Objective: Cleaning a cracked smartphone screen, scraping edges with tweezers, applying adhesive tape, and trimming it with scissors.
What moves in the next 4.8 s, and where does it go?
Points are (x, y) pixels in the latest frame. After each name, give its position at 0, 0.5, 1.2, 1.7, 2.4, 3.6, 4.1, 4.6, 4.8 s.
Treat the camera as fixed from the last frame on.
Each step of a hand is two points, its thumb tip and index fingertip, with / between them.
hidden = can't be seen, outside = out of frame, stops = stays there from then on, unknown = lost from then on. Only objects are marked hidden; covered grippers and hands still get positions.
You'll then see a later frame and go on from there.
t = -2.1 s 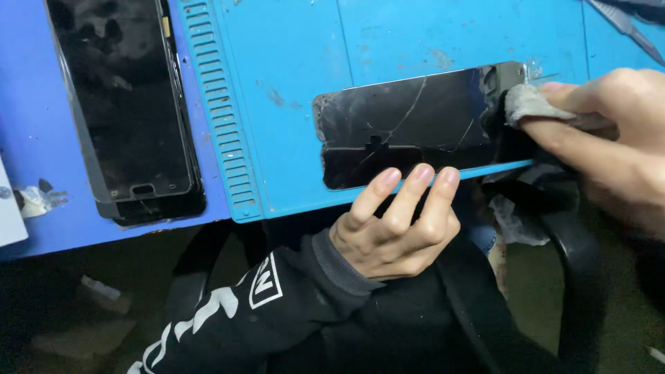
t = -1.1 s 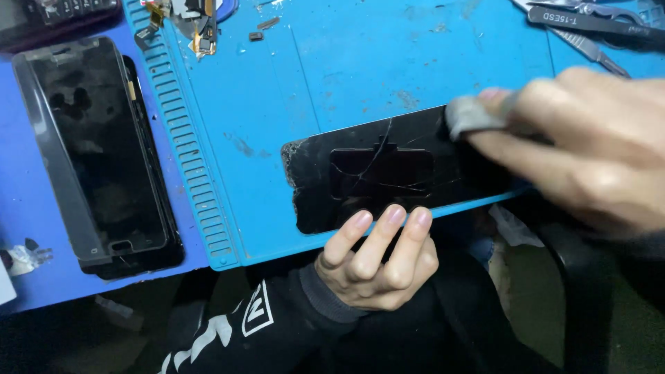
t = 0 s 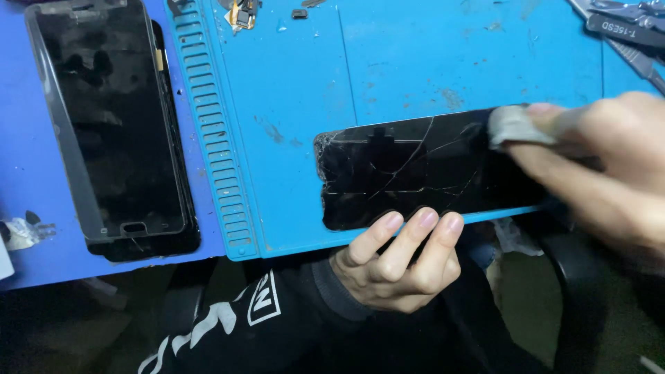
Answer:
gray cleaning cloth: (522, 127) (544, 141) (523, 151) (516, 147) (529, 148) hidden (501, 153) (504, 138) (531, 175)
right hand: (559, 175)/(508, 145) (545, 181)/(514, 160) (516, 170)/(507, 157) (530, 176)/(503, 161) (530, 170)/(518, 154) unknown

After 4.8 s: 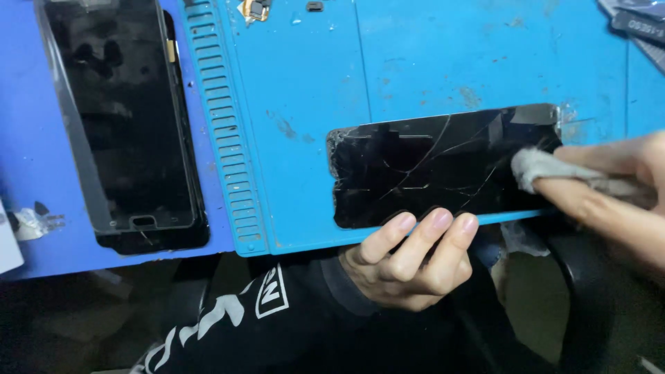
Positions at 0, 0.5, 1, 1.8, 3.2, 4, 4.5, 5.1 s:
cracked black smartphone screen: (445, 166) (442, 166) (450, 157) (452, 152) (434, 141) (441, 147) (447, 160) (447, 160)
gray cleaning cloth: (549, 169) (539, 150) (551, 181) (649, 161) (578, 193) hidden hidden hidden
left hand: (438, 250)/(462, 223) (439, 244)/(457, 225) (441, 236)/(444, 233) (441, 229)/(441, 231) (430, 213)/(452, 206) (446, 225)/(459, 225) (505, 287)/(512, 292) outside
right hand: (561, 187)/(543, 161) (531, 181)/(516, 163) (552, 210)/(512, 193) (575, 211)/(547, 177) (564, 257)/(549, 209) unknown

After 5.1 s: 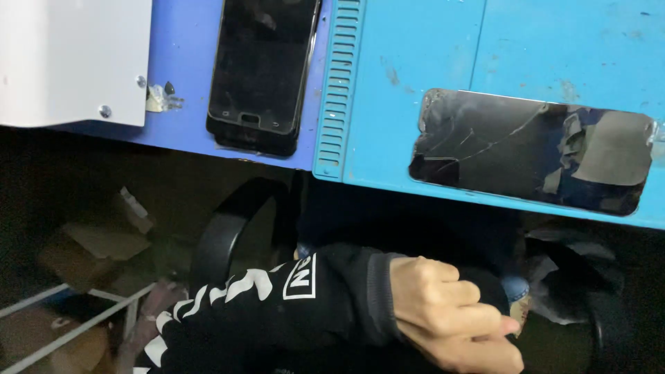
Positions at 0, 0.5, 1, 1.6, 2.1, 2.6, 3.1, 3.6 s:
cracked black smartphone screen: (532, 152) (532, 152) (552, 165) (577, 151) (596, 154) (566, 163) (544, 186) (545, 179)
left hand: (490, 346)/(496, 346) (490, 308)/(460, 323) outside outside outside outside outside outside
right hand: (615, 256)/(591, 264) (542, 321)/(458, 293) outside outside outside outside outside outside

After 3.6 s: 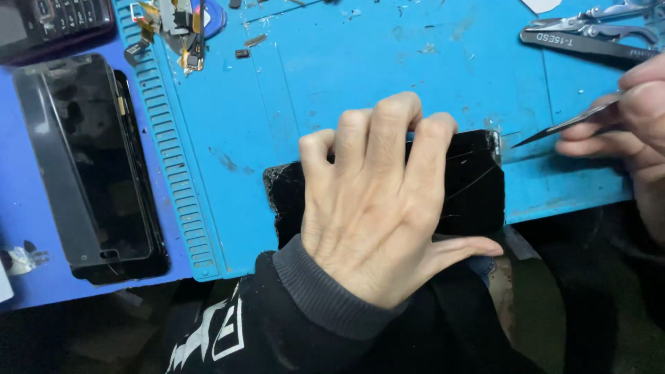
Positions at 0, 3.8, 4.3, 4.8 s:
pointed metal tweezers: (592, 114) hidden hidden (624, 153)
left hand: (493, 254)/(443, 122) (469, 178)/(415, 113) (422, 154)/(419, 118) (419, 165)/(424, 120)

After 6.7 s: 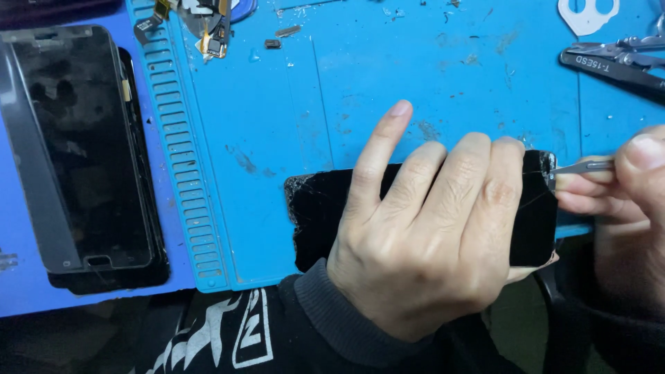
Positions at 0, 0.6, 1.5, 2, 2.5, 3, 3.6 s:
pointed metal tweezers: (611, 164) (611, 159) (609, 158) (609, 156) (611, 137) (612, 165) (598, 164)
left hand: (489, 200)/(486, 152) (544, 208)/(489, 143) (553, 204)/(492, 144) (541, 223)/(484, 151) (549, 224)/(490, 154) (545, 250)/(487, 137) (564, 263)/(486, 146)
right hand: (641, 153)/(616, 164) (638, 146)/(607, 161) (642, 142)/(621, 145) (640, 140)/(621, 144) (641, 137)/(608, 146) (651, 145)/(623, 159) (634, 155)/(600, 179)

